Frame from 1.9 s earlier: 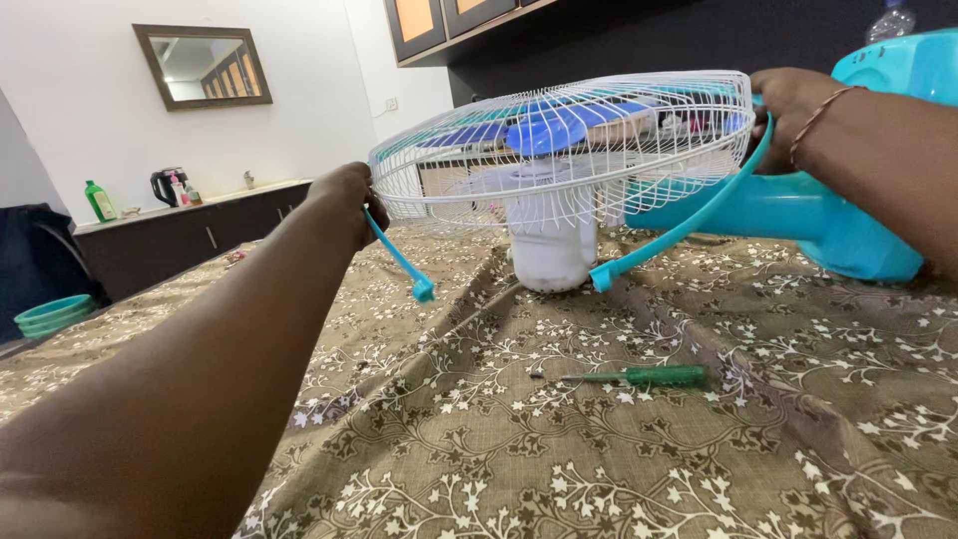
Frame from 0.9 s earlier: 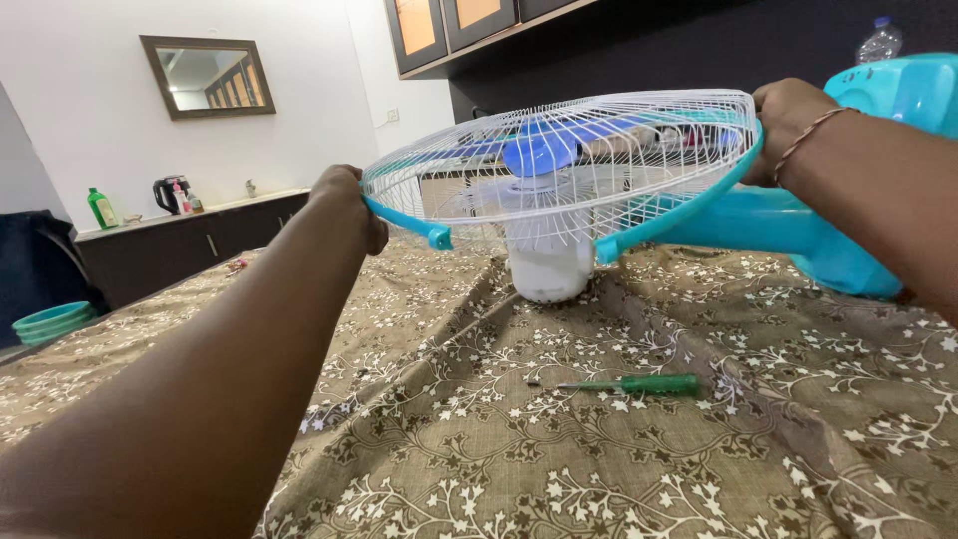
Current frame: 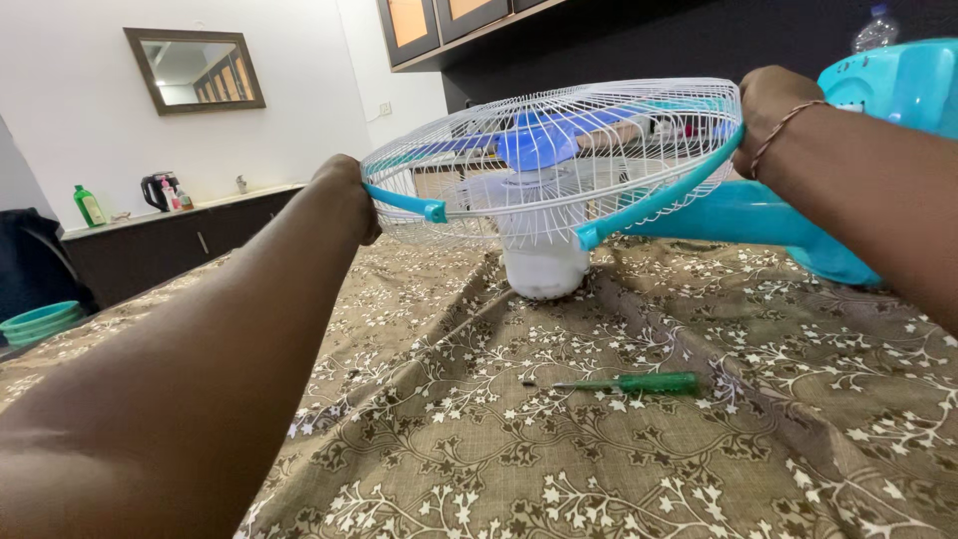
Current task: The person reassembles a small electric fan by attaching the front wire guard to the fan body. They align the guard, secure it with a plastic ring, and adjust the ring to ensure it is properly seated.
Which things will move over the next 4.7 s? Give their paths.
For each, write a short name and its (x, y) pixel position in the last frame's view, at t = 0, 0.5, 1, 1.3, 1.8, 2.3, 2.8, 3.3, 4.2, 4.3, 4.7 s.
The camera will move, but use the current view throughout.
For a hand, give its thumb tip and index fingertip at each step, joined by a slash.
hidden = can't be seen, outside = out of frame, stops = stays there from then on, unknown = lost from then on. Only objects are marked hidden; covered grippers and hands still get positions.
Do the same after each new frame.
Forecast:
teal plastic guard ring: (651, 205) (644, 198) (604, 209) (610, 211) (602, 221) (585, 181) (581, 178) (573, 204) stops
left hand: (345, 167)/(367, 182) (346, 169)/(371, 185) (350, 174)/(368, 184) (346, 180)/(356, 182) (352, 178)/(353, 168) (354, 170)/(358, 150) (364, 153)/(371, 148) (383, 159)/(384, 158) (413, 158)/(394, 162) (423, 162)/(391, 160) (421, 167)/(398, 157)
right hand: (745, 148)/(745, 133) (778, 76)/(743, 82) (764, 99)/(740, 100) (750, 103)/(715, 108) (737, 108)/(708, 112) (718, 81)/(754, 73) (651, 143)/(684, 84) (583, 219)/(622, 182) (562, 229)/(611, 194) (562, 226)/(612, 193) (562, 223)/(595, 197)

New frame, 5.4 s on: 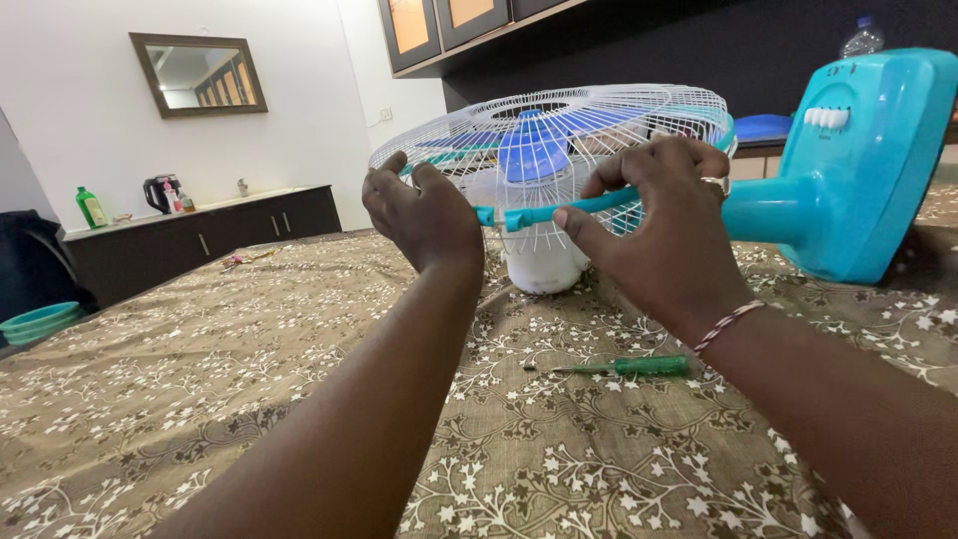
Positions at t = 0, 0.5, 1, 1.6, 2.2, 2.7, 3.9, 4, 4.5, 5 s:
left hand: (422, 170)/(403, 160) (424, 171)/(407, 163) (426, 168)/(406, 160) (433, 169)/(403, 156) (444, 185)/(405, 168) (476, 212)/(471, 231) (526, 243)/(506, 235) (525, 243)/(506, 235) (527, 235)/(513, 218) (527, 232)/(515, 214)
right hand: (565, 227)/(598, 201) (564, 233)/(600, 205) (558, 232)/(601, 207) (540, 233)/(584, 220) (538, 231)/(582, 221) (537, 229)/(579, 217) (544, 225)/(579, 214) (542, 224)/(582, 208) (584, 194)/(613, 180) (597, 199)/(615, 187)

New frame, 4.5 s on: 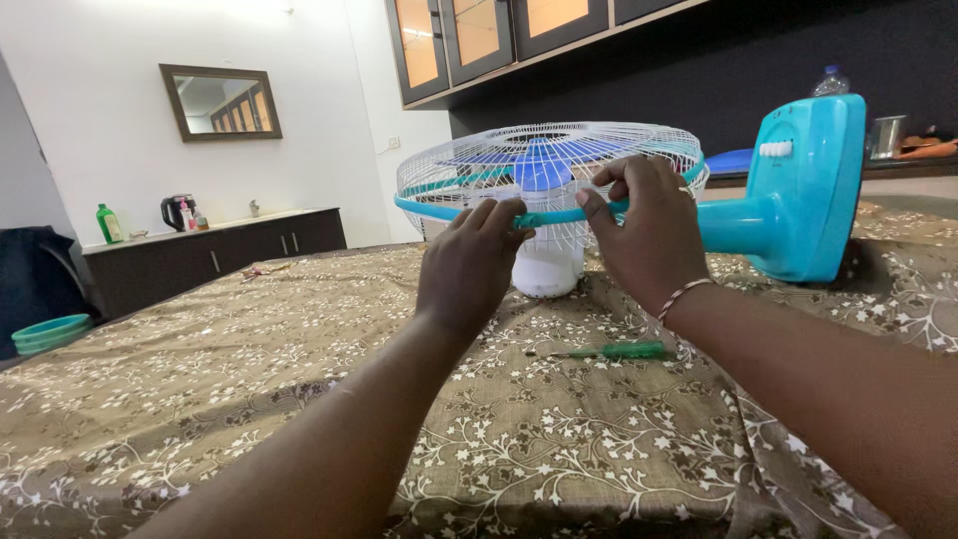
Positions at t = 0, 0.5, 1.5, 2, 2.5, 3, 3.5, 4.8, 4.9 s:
teal plastic guard ring: (566, 216) (567, 213) (574, 205) (573, 201) (577, 206) (571, 188) stops
left hand: (531, 231)/(520, 216) (532, 228)/(521, 213) (526, 230)/(517, 214) (515, 221)/(512, 207) (515, 223)/(514, 206) (513, 208)/(512, 194) stops
right hand: (578, 197)/(603, 186) (590, 201)/(605, 192) (706, 136)/(704, 161) (701, 145)/(706, 162) (702, 151)/(699, 167) (709, 133)/(705, 146) (697, 129)/(700, 142) (707, 140)/(710, 149) (704, 144)/(713, 153)

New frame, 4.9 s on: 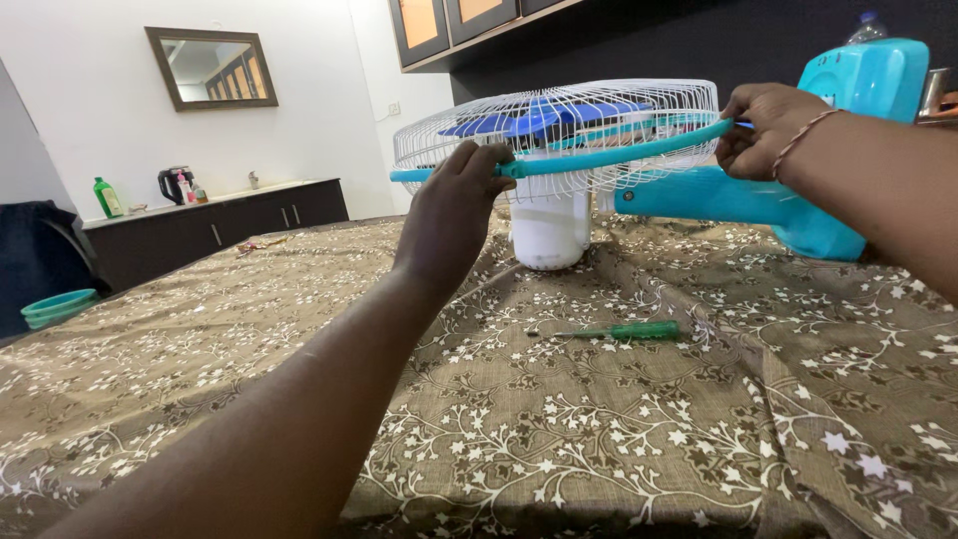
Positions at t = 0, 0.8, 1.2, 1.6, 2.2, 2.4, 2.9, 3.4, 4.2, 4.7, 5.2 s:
teal plastic guard ring: (576, 160) (576, 167) (571, 166) (566, 168) (564, 167) (566, 167) (566, 170) (566, 149) (566, 138) stops
left hand: (511, 182)/(506, 160) (510, 185)/(506, 161) (507, 180)/(501, 160) (498, 180)/(488, 160) (489, 177)/(466, 165) (486, 173)/(464, 158) (486, 177)/(464, 158) (485, 165)/(465, 156) (476, 156)/(463, 151) (467, 147)/(437, 135) (470, 153)/(459, 148)
right hand: (724, 108)/(733, 118) (721, 140)/(728, 134) (726, 108)/(731, 109) (720, 106)/(729, 113) (717, 105)/(715, 103) (713, 104)/(713, 102) (708, 101)/(709, 97) (718, 87)/(727, 96) (730, 95)/(725, 106) (732, 107)/(726, 117) (729, 97)/(718, 107)

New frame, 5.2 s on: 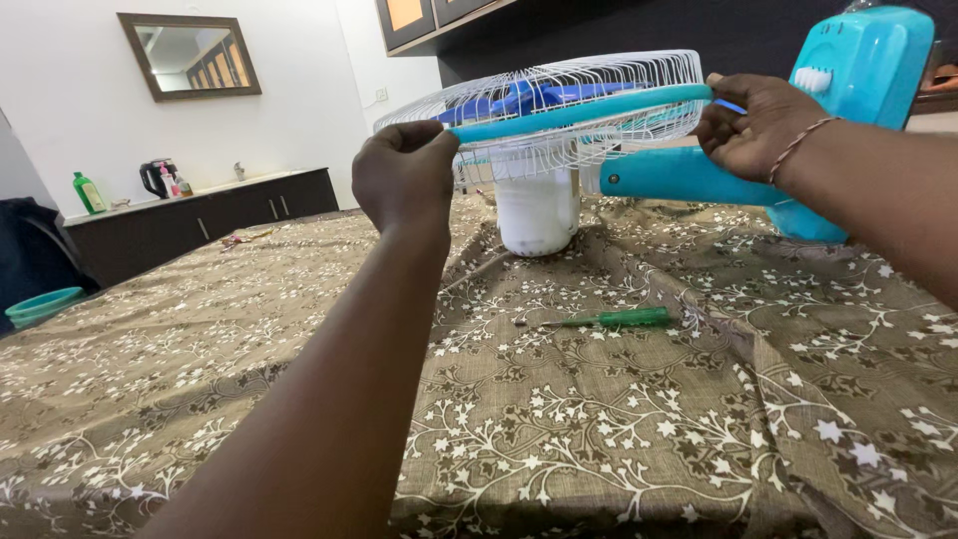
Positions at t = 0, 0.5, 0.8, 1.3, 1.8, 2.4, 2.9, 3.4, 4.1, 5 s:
teal plastic guard ring: (554, 117) (554, 133) (553, 133) (556, 134) (557, 137) (564, 138) (563, 140) (564, 138) (561, 135) (559, 147)
white wire front fan guard: (540, 93) (537, 97) (539, 97) (541, 99) (549, 96) (555, 93) stops
left hand: (451, 139)/(439, 134) (453, 166)/(445, 145) (455, 166)/(455, 152) (459, 169)/(464, 158) (456, 177)/(470, 160) (458, 169)/(464, 168) (453, 178)/(459, 164) (456, 171)/(454, 158) (452, 156)/(449, 151) (473, 180)/(448, 176)
right hand: (718, 75)/(707, 86) (716, 79)/(715, 93) (714, 77)/(713, 91) (718, 78)/(713, 89) (717, 71)/(708, 79) (728, 73)/(711, 78) (729, 69)/(710, 83) (736, 71)/(713, 101) (737, 84)/(716, 98) (716, 34)/(697, 53)

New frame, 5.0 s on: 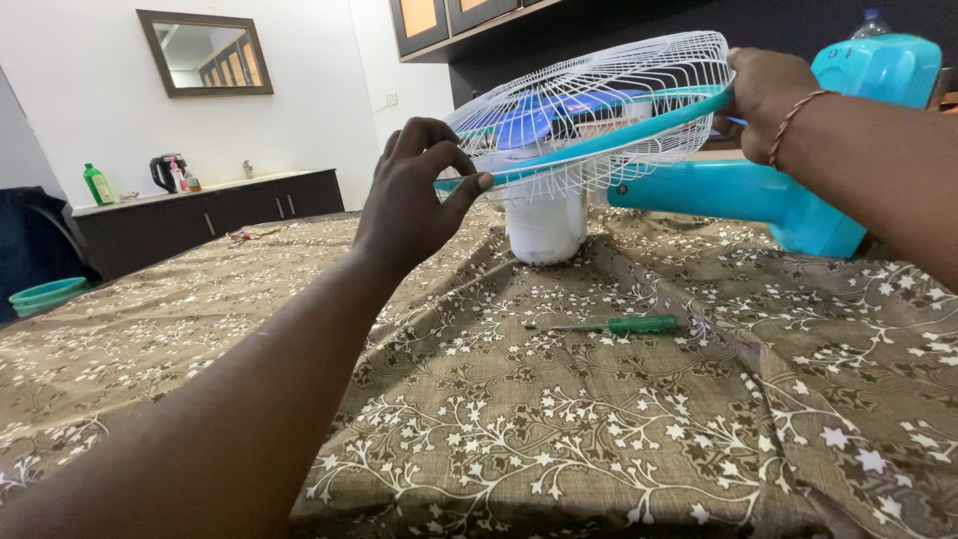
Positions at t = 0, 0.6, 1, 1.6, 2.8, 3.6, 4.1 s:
teal plastic guard ring: (575, 153) (573, 148) (572, 149) (724, 109) (579, 113) (658, 184) (581, 278)
white wire front fan guard: (573, 96) (570, 95) (566, 100) (567, 108) (556, 112) stops
left hand: (491, 182)/(466, 177) (486, 182)/(459, 175) (480, 180)/(452, 172) (456, 163)/(438, 166) (348, 231)/(350, 254) (432, 187)/(419, 180) (515, 282)/(503, 291)
right hand: (734, 48)/(714, 66) (731, 52)/(727, 57) (729, 68)/(749, 68) (729, 102)/(724, 104) (768, 136)/(761, 132) (718, 120)/(720, 121) (619, 232)/(635, 223)

